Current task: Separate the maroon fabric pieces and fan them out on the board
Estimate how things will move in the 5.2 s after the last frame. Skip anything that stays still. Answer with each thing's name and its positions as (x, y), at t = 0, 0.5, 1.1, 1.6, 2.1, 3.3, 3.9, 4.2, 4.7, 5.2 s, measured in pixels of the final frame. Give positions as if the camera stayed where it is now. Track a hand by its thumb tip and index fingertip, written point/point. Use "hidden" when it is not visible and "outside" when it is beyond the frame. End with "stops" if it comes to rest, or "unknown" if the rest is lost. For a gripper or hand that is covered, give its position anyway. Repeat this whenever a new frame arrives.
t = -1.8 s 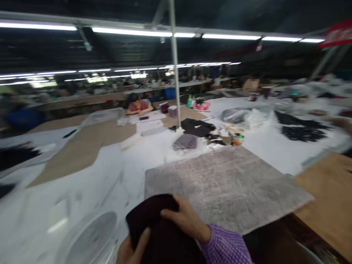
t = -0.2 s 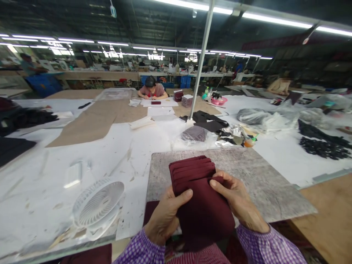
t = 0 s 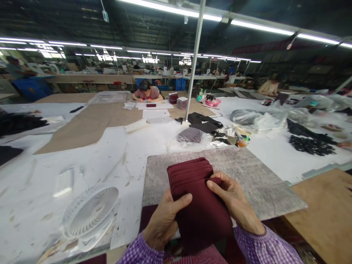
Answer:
stack of maroon fabric pieces: (199, 202) (194, 200) (197, 203) (193, 200) (186, 200) (178, 199) (178, 201) (178, 202) (176, 202) (176, 204)
left hand: (194, 195)/(194, 178) (189, 194)/(192, 181) (191, 195)/(193, 185) (188, 194)/(189, 181) (183, 191)/(185, 180) (170, 189)/(175, 180) (170, 192)/(175, 183) (171, 194)/(174, 185) (169, 194)/(173, 187) (170, 196)/(175, 188)
right hand: (208, 182)/(211, 185) (206, 182)/(207, 181) (207, 182)/(205, 170) (201, 179)/(203, 180) (198, 182)/(193, 177) (190, 179)/(192, 166) (195, 183)/(195, 174) (196, 186)/(196, 177) (201, 188)/(200, 179) (197, 191)/(197, 184)

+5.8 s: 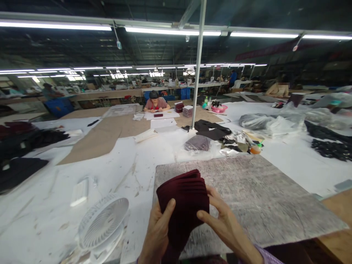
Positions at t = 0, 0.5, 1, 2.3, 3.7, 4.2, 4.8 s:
stack of maroon fabric pieces: (184, 205) (179, 206) (183, 208) (178, 206) hidden (180, 202) (175, 213)
left hand: (175, 198)/(178, 188) (173, 199)/(177, 192) (175, 201)/(179, 194) (173, 204)/(176, 197) unknown
right hand: (196, 212)/(192, 201) (201, 214)/(191, 211) (198, 207)/(197, 206) (193, 199)/(194, 207) unknown

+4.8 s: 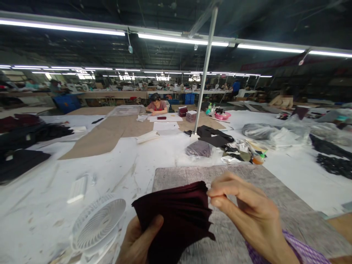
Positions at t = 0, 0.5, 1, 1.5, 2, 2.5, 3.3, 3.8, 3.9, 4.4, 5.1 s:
stack of maroon fabric pieces: (175, 219) (171, 220) (168, 221) (164, 222) (171, 219) (175, 219) (174, 216) (169, 231) (163, 232) outside outside
stack of maroon fabric pieces: hidden hidden hidden hidden hidden hidden hidden hidden hidden (184, 249) (164, 248)
right hand: (212, 198)/(211, 202) outside (201, 205)/(197, 199) (192, 205)/(187, 210) (193, 205)/(198, 217) (196, 203)/(201, 213) (190, 208)/(190, 210) (177, 246)/(167, 241) (180, 246)/(173, 240) (176, 230)/(178, 234) (158, 233)/(164, 232)

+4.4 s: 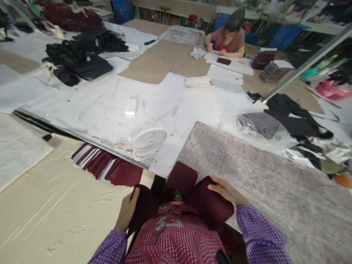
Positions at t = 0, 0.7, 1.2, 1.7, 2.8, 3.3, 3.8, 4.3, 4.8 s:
stack of maroon fabric pieces: (143, 207) (162, 221) (171, 219) (171, 219) (167, 213) (166, 211) (166, 212) (166, 211) (170, 210)
stack of maroon fabric pieces: (211, 202) (188, 184) (185, 182) (184, 183) (186, 182) stops
left hand: (140, 190)/(140, 200) (174, 199)/(176, 187) (180, 201)/(180, 182) (180, 201)/(179, 183) (174, 191)/(173, 177) (172, 189)/(174, 177) (173, 189)/(176, 178) (172, 189)/(176, 178) (176, 189)/(176, 178)
right hand: (209, 185)/(208, 187) (186, 173)/(190, 174) (185, 170)/(187, 169) (184, 170)/(186, 168) (200, 177)/(202, 172) (202, 185)/(205, 180) stops

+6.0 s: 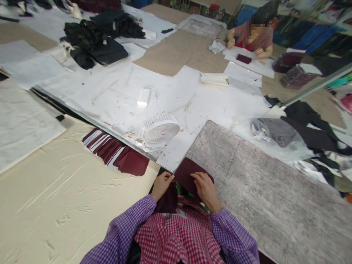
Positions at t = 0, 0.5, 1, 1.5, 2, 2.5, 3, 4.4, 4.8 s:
stack of maroon fabric pieces: (168, 201) (168, 201) (169, 202) (173, 200) (174, 202) (186, 190) (192, 183) (255, 203) (285, 219)
stack of maroon fabric pieces: (193, 177) (193, 177) (194, 176) (198, 177) (202, 177) (210, 176) (215, 185) stops
left hand: (174, 176)/(172, 178) (175, 176)/(174, 178) (176, 176)/(176, 181) (182, 178)/(181, 183) (182, 179)/(178, 188) (193, 169)/(193, 171) (189, 158)/(185, 162) (258, 184)/(242, 165) (274, 204)/(256, 181)
right hand: (197, 180)/(192, 176) (187, 181)/(183, 177) (195, 181)/(191, 176) (180, 168)/(183, 156) (189, 180)/(195, 168) (193, 180)/(198, 168) (203, 193)/(210, 173) unknown

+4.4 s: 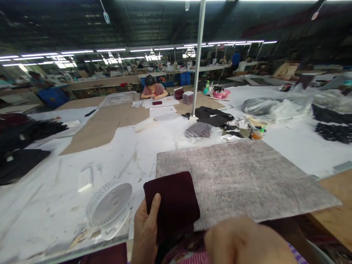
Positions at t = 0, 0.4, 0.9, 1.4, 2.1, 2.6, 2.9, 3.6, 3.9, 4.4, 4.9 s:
stack of maroon fabric pieces: (172, 204) (179, 201) (180, 202) (185, 205) (195, 228) (204, 221) (209, 218) (212, 216) (207, 208) (201, 186) (203, 192)
left hand: (159, 193)/(158, 184) (167, 199)/(167, 189) (173, 194)/(176, 187) (179, 198)/(186, 189) (189, 204)/(197, 202) (195, 197)/(203, 194) (201, 198)/(207, 204) (205, 196)/(210, 192) (199, 192)/(203, 185) (192, 184)/(194, 178) (193, 188)/(195, 179)
right hand: (204, 231)/(215, 249) (188, 187)/(186, 193) (185, 182)/(188, 187) (180, 195)/(174, 191) (181, 203)/(181, 196) (198, 185)/(192, 181) (204, 194)/(198, 189) (198, 193)/(207, 190) (204, 177)/(204, 185) (231, 185)/(218, 176) (226, 181)/(223, 186)

